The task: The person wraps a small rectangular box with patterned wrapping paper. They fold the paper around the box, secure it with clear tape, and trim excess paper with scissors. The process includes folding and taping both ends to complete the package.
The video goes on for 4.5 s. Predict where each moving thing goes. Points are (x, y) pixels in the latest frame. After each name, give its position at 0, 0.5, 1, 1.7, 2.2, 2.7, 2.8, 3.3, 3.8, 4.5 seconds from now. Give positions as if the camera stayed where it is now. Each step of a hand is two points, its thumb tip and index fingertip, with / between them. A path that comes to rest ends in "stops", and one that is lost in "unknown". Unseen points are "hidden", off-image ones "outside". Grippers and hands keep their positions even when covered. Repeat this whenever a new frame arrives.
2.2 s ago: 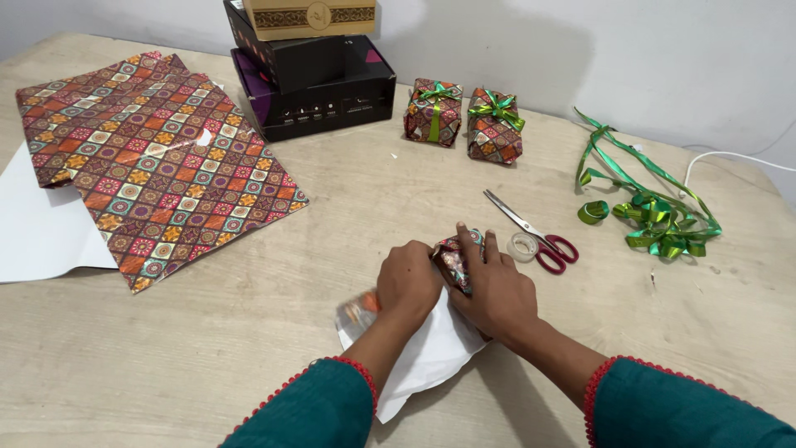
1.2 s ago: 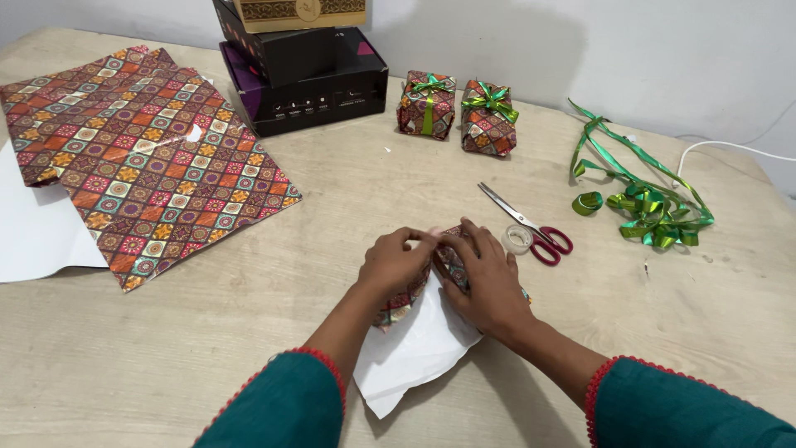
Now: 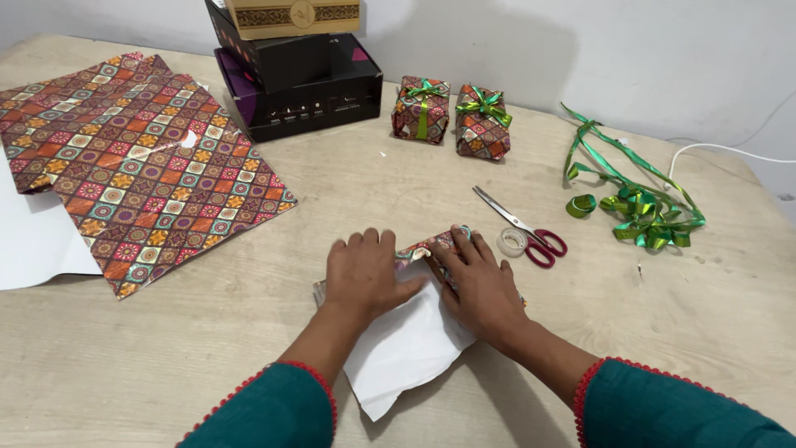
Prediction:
small box partly wrapped in patterned paper: (433, 294) (432, 297) (428, 292) (441, 298) (446, 297) (449, 298) (450, 299) (446, 298) (445, 297) (428, 263)
left hand: (417, 270)/(385, 253) (431, 261)/(410, 253) (420, 285)/(411, 245) (419, 252)/(409, 251) (418, 259)/(409, 254) (421, 262)/(414, 266) (421, 260)/(413, 265) (399, 279)/(392, 287) (373, 291)/(370, 297) (364, 329)/(360, 326)
right hand: (441, 288)/(432, 241) (438, 291)/(436, 244) (413, 311)/(412, 257) (429, 247)/(425, 234) (423, 252)/(423, 246) (441, 254)/(435, 238) (442, 253)/(438, 237) (439, 251)/(435, 235) (431, 275)/(444, 235) (447, 268)/(452, 224)

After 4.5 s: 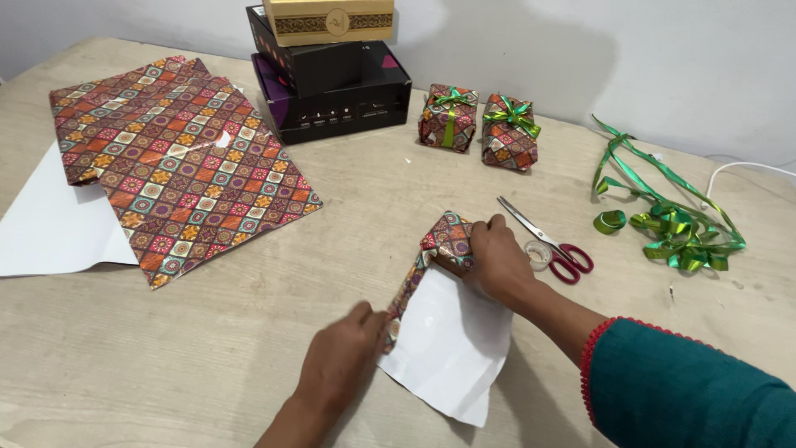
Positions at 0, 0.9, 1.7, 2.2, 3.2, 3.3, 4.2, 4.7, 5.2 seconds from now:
small box partly wrapped in patterned paper: (450, 271) (461, 267) (421, 311) (420, 312) (410, 343) (412, 344) (415, 347) (415, 340) (402, 322)
left hand: (385, 331)/(381, 329) (443, 273)/(454, 252) (442, 270)/(439, 245) (442, 268)/(441, 249) (410, 302)/(404, 272) (410, 302)/(404, 272) (406, 280)/(403, 278) (408, 268)/(403, 269) (387, 255)/(373, 254)
right hand: (469, 278)/(476, 234) (524, 261)/(514, 259) (472, 271)/(468, 269) (460, 262)/(470, 260) (504, 269)/(488, 261) (510, 271)/(491, 259) (461, 284)/(465, 275) (460, 277)/(465, 266) (475, 267)/(485, 229)

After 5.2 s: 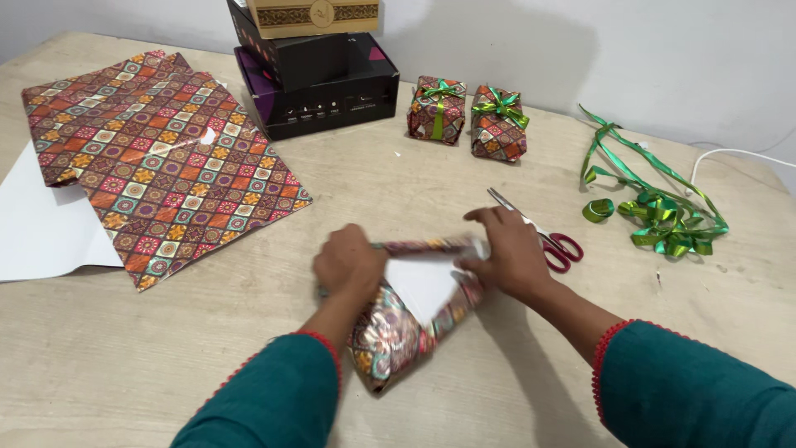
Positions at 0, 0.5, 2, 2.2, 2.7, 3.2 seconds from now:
small box partly wrapped in patterned paper: (393, 316) (403, 309) (430, 282) (435, 285) (431, 285) (429, 282)
left hand: (377, 250)/(362, 249) (358, 279)/(334, 283) (379, 274)/(364, 273) (382, 275)/(367, 273) (383, 262)/(367, 262) (381, 245)/(369, 249)
right hand: (464, 259)/(474, 221) (445, 279)/(454, 284) (397, 320)/(383, 295) (392, 317)/(383, 292) (388, 327)/(379, 310) (388, 325)/(379, 309)

